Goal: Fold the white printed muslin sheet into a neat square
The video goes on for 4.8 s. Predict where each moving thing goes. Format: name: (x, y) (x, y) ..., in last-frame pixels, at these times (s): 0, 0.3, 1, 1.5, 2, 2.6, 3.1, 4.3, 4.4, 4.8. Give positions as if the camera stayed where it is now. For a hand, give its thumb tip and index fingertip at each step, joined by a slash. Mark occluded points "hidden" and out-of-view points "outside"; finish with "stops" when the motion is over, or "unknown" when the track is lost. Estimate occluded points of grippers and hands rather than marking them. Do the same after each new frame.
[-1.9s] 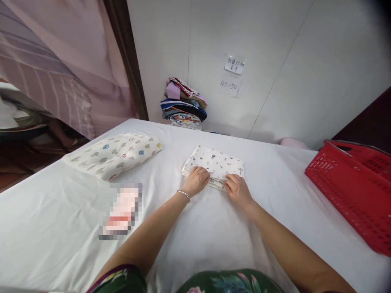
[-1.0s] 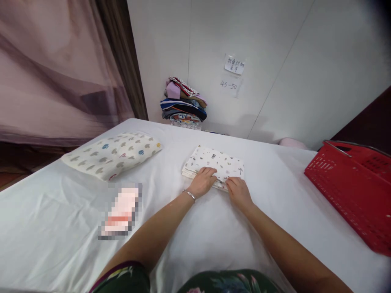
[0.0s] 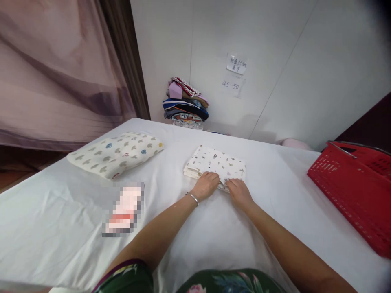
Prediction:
white printed muslin sheet: (216, 166) (216, 166) (217, 168) (218, 170) (218, 171) (237, 188) stops
left hand: (217, 182)/(219, 183) (211, 179)/(214, 180) (187, 173)/(192, 171) (190, 168)/(189, 171) (190, 169)/(186, 166) (215, 207)/(206, 189) (219, 209)/(211, 198) (211, 186)/(215, 181) (211, 186)/(214, 180) (207, 179)/(209, 175)
right hand: (230, 186)/(225, 185) (230, 187)/(224, 187) (229, 193)/(222, 187) (239, 185)/(236, 184) (236, 179)/(247, 171) (264, 188)/(265, 181) (221, 188)/(222, 177) (214, 174)/(212, 170) stops

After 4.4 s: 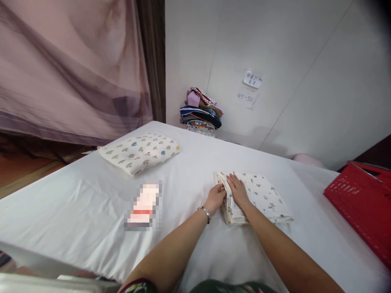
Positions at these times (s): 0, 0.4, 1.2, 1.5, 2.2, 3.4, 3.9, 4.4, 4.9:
white printed muslin sheet: (252, 198) (253, 198) (252, 198) (253, 197) (252, 197) (247, 197) (250, 197) (222, 188) (223, 184)
left hand: (226, 192)/(228, 187) (221, 185)/(223, 181) (217, 178)/(218, 177) (218, 174)/(219, 178) (213, 171)/(213, 167) (225, 181)/(216, 171) (230, 184)/(221, 173) (203, 166)/(199, 157) (246, 227)/(251, 208)
right hand: (229, 181)/(226, 177) (227, 183)/(225, 178) (226, 184)/(224, 178) (226, 184)/(225, 178) (223, 185)/(222, 177) (278, 199)/(279, 193) (276, 196)/(273, 198) (250, 214)/(243, 207) (252, 205)/(248, 199)

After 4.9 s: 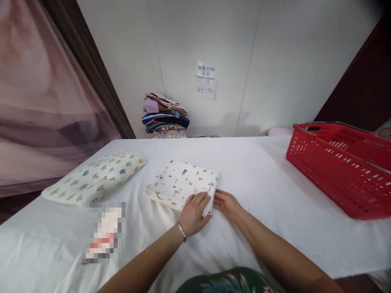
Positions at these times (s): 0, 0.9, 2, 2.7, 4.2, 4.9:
white printed muslin sheet: (184, 186) (184, 186) (189, 187) (190, 187) (194, 190) (194, 191)
left hand: (211, 217)/(213, 199) (209, 214)/(209, 198) (209, 215)/(213, 202) (214, 219)/(216, 206) (159, 186)/(155, 185) (161, 185)/(159, 186)
right hand: (215, 195)/(212, 191) (218, 202)/(214, 201) (225, 173)/(220, 171) (199, 197)/(196, 188) (216, 176)/(227, 169) (214, 177)/(218, 170)

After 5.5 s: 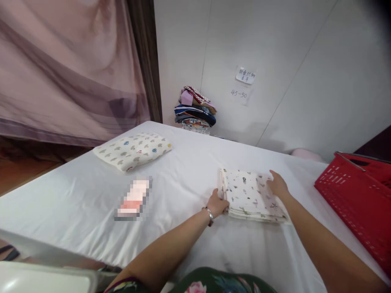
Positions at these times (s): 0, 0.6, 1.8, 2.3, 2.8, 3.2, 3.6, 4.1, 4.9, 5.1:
left hand: (230, 204)/(217, 189) (221, 195)/(219, 188) (222, 176)/(221, 173) (222, 172)/(221, 168) (222, 171)/(225, 169) (221, 168)/(223, 168) (219, 171)/(219, 171) (225, 183)/(222, 186) stops
right hand: (266, 180)/(269, 171) (228, 209)/(229, 190) (225, 216)/(225, 198) (226, 216)/(224, 197) (228, 214)/(225, 197) (227, 214)/(224, 198) (227, 214)/(224, 198) (228, 213)/(226, 199) (255, 213)/(252, 200) (292, 207)/(289, 202)

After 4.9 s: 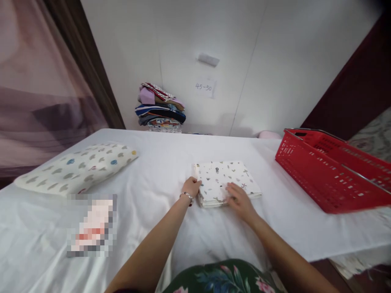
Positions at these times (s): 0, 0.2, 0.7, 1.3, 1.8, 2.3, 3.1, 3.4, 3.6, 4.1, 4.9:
white printed muslin sheet: (225, 182) (226, 182) (226, 182) (225, 182) (222, 173) (204, 168) (202, 171) (201, 170) (201, 169) (202, 170) (204, 173)
left hand: (200, 182)/(198, 185) (200, 182)/(198, 184) (201, 181)/(197, 180) (206, 178)/(196, 174) (199, 161)/(189, 152) (186, 162)/(177, 158) (196, 176)/(195, 168) (220, 191)/(221, 183) (218, 185)/(219, 181) (219, 190)/(222, 185) (213, 194)/(217, 184)
right hand: (230, 199)/(226, 188) (258, 184)/(257, 180) (254, 181)/(253, 185) (248, 179)/(249, 181) (249, 169)/(250, 162) (227, 172)/(232, 169) (226, 184)/(231, 178) (227, 187)/(231, 179) (226, 187)/(230, 178) stops

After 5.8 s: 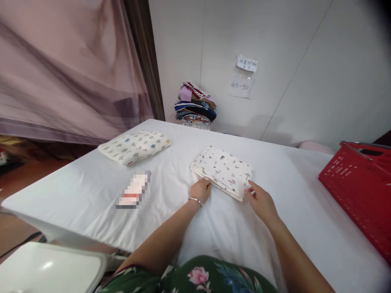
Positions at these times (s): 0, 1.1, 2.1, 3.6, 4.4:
left hand: (210, 184)/(212, 185) (213, 178)/(214, 178) (211, 179)/(212, 179) (204, 175)/(208, 173) (201, 177)/(206, 174)
right hand: (246, 192)/(246, 182) (223, 178)/(221, 181) (219, 180)/(219, 181) (219, 184)/(215, 182) (226, 191)/(222, 185)

